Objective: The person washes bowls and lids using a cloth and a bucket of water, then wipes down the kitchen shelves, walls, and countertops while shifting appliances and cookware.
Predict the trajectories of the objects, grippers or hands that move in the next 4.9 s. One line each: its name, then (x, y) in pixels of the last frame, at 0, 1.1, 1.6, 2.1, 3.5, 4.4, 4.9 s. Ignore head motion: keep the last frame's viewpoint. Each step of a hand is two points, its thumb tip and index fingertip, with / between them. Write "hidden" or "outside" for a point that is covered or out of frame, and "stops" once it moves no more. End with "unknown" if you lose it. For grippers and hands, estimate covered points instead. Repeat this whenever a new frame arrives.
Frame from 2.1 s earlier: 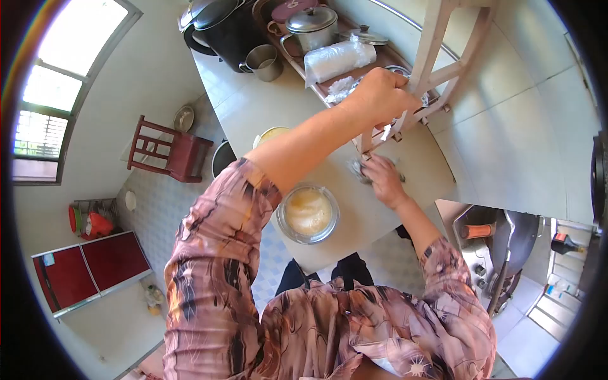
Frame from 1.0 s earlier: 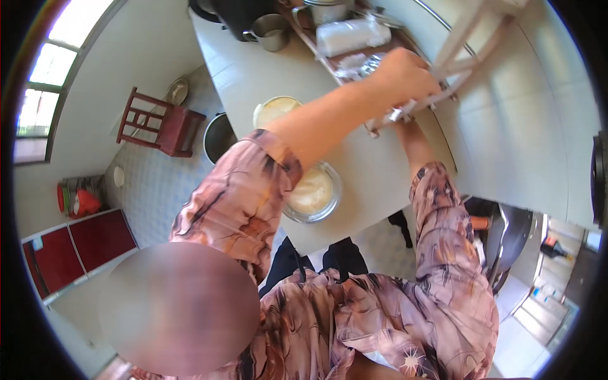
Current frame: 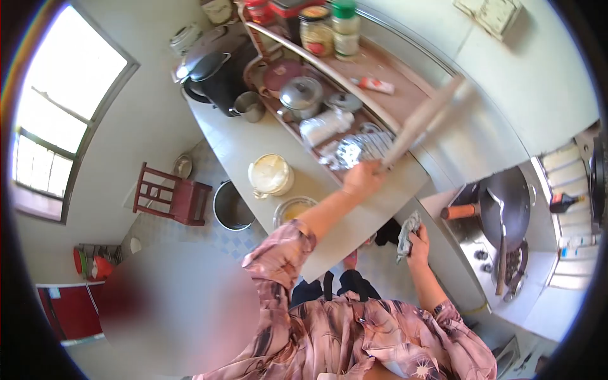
grey wiping cloth: (408, 235) (378, 243) (267, 261) (246, 234) (255, 177) stops
pink two-tier shelf rack: (347, 90) (364, 98) stops
steel bowl with food: (295, 211) (295, 211) (295, 211) (295, 211) (295, 211) (295, 211) (310, 200)
small red and white tube: (374, 85) (374, 85) (374, 85) (374, 85) (357, 92) (384, 86) (384, 86)
left hand: (382, 175)/(379, 163) (258, 264)/(257, 253) (202, 302)/(203, 297) (188, 279)/(190, 275) (181, 179)/(188, 177) (177, 195)/(182, 194) (179, 193)/(185, 193)
right hand: (409, 235)/(414, 220) (378, 236)/(374, 226) (266, 250)/(260, 251) (245, 225)/(245, 224) (323, 121)/(334, 103) (368, 168)/(378, 165) (326, 225)/(327, 223)

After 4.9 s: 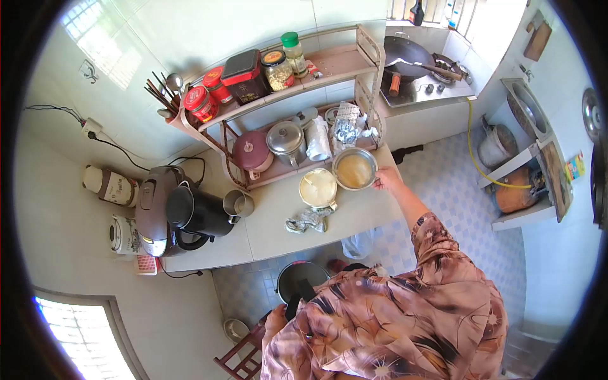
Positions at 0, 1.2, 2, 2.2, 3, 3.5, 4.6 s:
steel bowl with food: (354, 169) (334, 42) (334, 54) stops
cream lidded mug: (317, 188) (317, 188) (317, 188) (317, 188) (316, 190) (361, 185) (350, 177)
silver foil blister packs: (347, 124) (347, 124) (347, 124) (347, 124) (347, 124) (347, 124) (325, 109)
right hand: (374, 173)/(372, 174) (361, 40)/(361, 40) (357, 51)/(356, 49) (356, 54)/(357, 53) (329, 210)/(330, 207) (381, 202)/(380, 201) (320, 113)/(319, 108)

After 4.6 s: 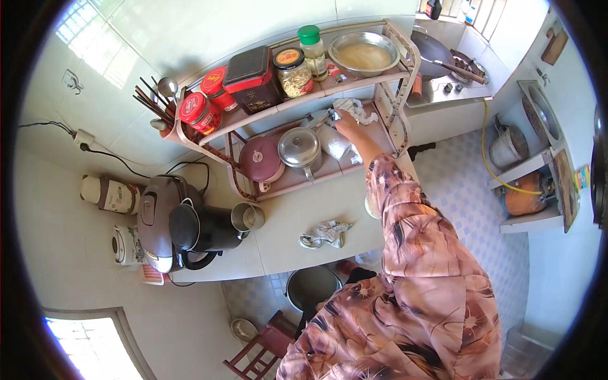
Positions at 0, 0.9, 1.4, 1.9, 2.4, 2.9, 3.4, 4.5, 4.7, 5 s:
grey wiping cloth: (325, 235) (325, 235) (325, 235) (325, 235) (325, 235) (325, 235) (325, 235) (325, 235) (319, 233) (321, 193)
cream lidded mug: (371, 206) (371, 206) (371, 206) (371, 206) (371, 206) (371, 206) (382, 208) (369, 136) stops
right hand: (337, 117)/(335, 111) (410, 197)/(408, 196) (404, 197)/(405, 193) (349, 156)/(353, 157) (353, 126)/(350, 121) (407, 210)/(406, 206) (396, 215)/(390, 219) (368, 178)/(377, 160) (320, 252)/(306, 244) (311, 210)/(300, 200)

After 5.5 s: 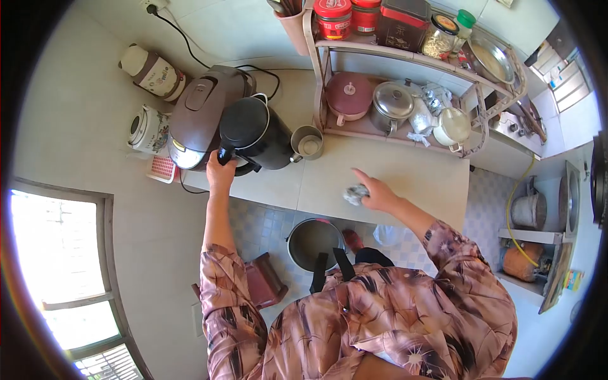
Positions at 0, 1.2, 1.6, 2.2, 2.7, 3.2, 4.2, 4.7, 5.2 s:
grey wiping cloth: (356, 195) (437, 192) (356, 198) (323, 166) (302, 176) (310, 111) (251, 81) (243, 93) (292, 79)
black electric kettle: (255, 134) (400, 158) (396, 165) stops
small steel cup: (307, 142) (440, 173) (440, 179) (440, 179) hidden hidden hidden hidden hidden
brown rice cooker: (202, 112) (202, 112) (202, 112) (202, 112) (202, 112) (207, 113) (198, 132) (198, 131) (193, 130)
left hand: (233, 160)/(223, 151) (377, 202)/(371, 184) (246, 244)/(244, 231) (177, 241)/(176, 234) (175, 138)/(173, 124) (215, 100)/(218, 82) (198, 126)/(199, 110) (196, 125)/(198, 110) (192, 126)/(194, 108)
right hand: (362, 198)/(352, 175) (436, 202)/(439, 192) (349, 215)/(350, 204) (307, 186)/(307, 171) (284, 184)/(286, 171) (288, 113)/(292, 99) (243, 78)/(239, 73) (248, 83)/(241, 79) (276, 87)/(274, 77)

